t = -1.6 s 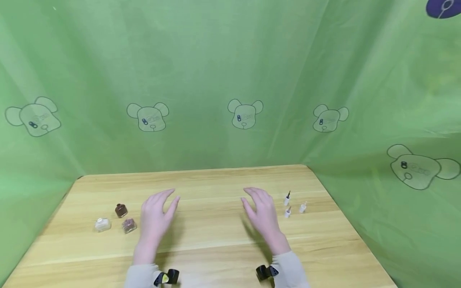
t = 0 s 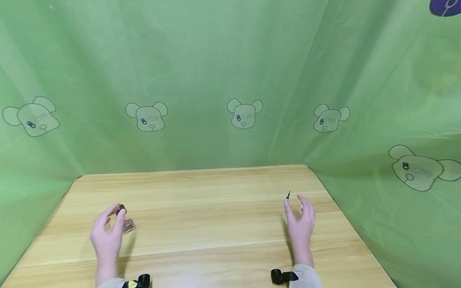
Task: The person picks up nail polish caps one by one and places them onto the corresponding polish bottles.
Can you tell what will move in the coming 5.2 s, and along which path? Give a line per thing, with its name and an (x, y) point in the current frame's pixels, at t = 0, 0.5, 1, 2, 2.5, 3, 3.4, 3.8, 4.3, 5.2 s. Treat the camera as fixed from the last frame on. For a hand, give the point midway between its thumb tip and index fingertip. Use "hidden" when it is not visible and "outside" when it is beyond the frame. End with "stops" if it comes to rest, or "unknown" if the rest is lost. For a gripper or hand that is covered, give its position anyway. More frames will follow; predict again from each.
mauve nail polish bottle: (128, 226) (128, 226) (128, 226) (127, 226) (126, 225) (132, 221) (142, 218) (155, 215) (170, 213) (194, 206)
white cap with mauve brush: (287, 214) (287, 214) (287, 214) (288, 214) (287, 213) (285, 212) (279, 211) (272, 211) (261, 210) (253, 205)
left hand: (134, 207) (137, 212) (142, 216) (142, 222) (143, 222) (149, 217) (159, 214) (172, 213) (188, 211) (210, 204)
right hand: (302, 199) (300, 202) (299, 205) (298, 211) (297, 212) (295, 210) (289, 210) (280, 210) (270, 210) (262, 204)

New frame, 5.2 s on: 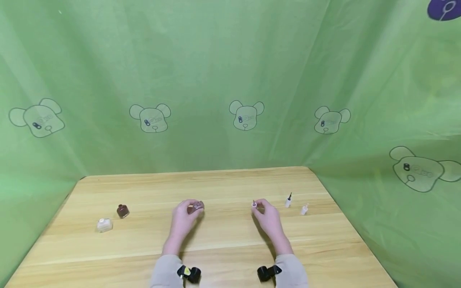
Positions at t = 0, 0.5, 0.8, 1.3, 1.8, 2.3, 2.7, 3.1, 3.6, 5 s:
mauve nail polish bottle: (197, 206) (205, 205) (211, 206) (216, 209) (218, 210) (217, 210) (219, 210) (220, 212) stops
white cap with mauve brush: (254, 206) (243, 200) (241, 204) (241, 203) (239, 204) (238, 206) (236, 207) (235, 209) (233, 209) (231, 206)
left hand: (212, 205) (220, 204) (226, 204) (233, 208) (234, 208) (234, 209) (236, 210) (237, 211) stops
right hand: (263, 205) (253, 200) (250, 202) (250, 201) (247, 203) (246, 206) (245, 207) (243, 208) (242, 211) (241, 203)

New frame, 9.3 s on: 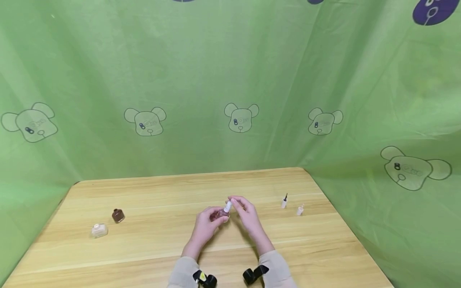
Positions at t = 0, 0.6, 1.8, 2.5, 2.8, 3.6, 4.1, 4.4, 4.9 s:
mauve nail polish bottle: (220, 214) (221, 214) (221, 214) (222, 214) (222, 213) (207, 205) (198, 201) (189, 198) (179, 193)
white cap with mauve brush: (228, 206) (228, 208) (228, 207) (230, 207) (229, 206) (212, 199) (202, 194) (193, 191) (181, 187)
left hand: (238, 213) (238, 213) (236, 213) (236, 214) (235, 214) (222, 204) (213, 199) (204, 196) (194, 191)
right hand: (241, 198) (239, 204) (239, 205) (239, 206) (238, 205) (251, 193) (268, 187) (280, 185) (300, 185)

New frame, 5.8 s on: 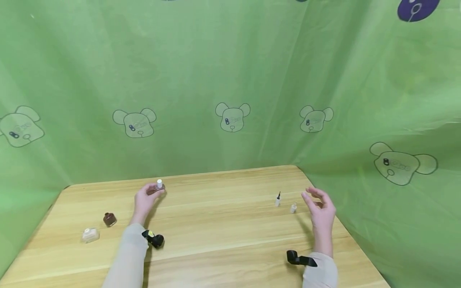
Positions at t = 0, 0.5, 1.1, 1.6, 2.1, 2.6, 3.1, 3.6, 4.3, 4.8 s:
left hand: (174, 187) (171, 186) (171, 188) (171, 189) (171, 188) (165, 187) (162, 191) (162, 196) (160, 203) (149, 206)
right hand: (317, 190) (317, 195) (312, 200) (309, 204) stops

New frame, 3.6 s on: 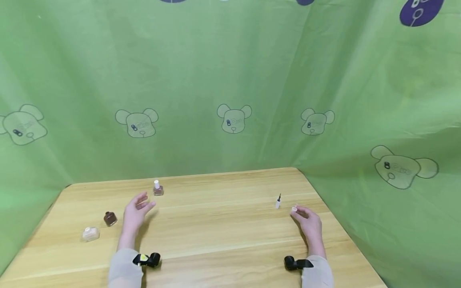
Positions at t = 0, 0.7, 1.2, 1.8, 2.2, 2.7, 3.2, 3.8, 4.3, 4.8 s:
cream white nail polish bottle: (91, 234) (91, 234) (91, 234) (91, 234) (91, 234) (91, 234) (91, 234) (93, 233) (100, 232) (112, 227)
white cap with cream brush: (294, 210) (298, 209) (296, 207) (292, 204) (287, 202) (280, 200) (273, 199) (264, 201) (258, 202) (252, 204)
left hand: (162, 196) (161, 202) (150, 206) (125, 210) (109, 215) (97, 219) (102, 223) (107, 228) (115, 228) (126, 224)
right hand: (304, 208) (308, 208) (307, 206) (301, 203) (297, 199) (291, 198) (283, 198) (274, 199) (268, 201) (262, 203)

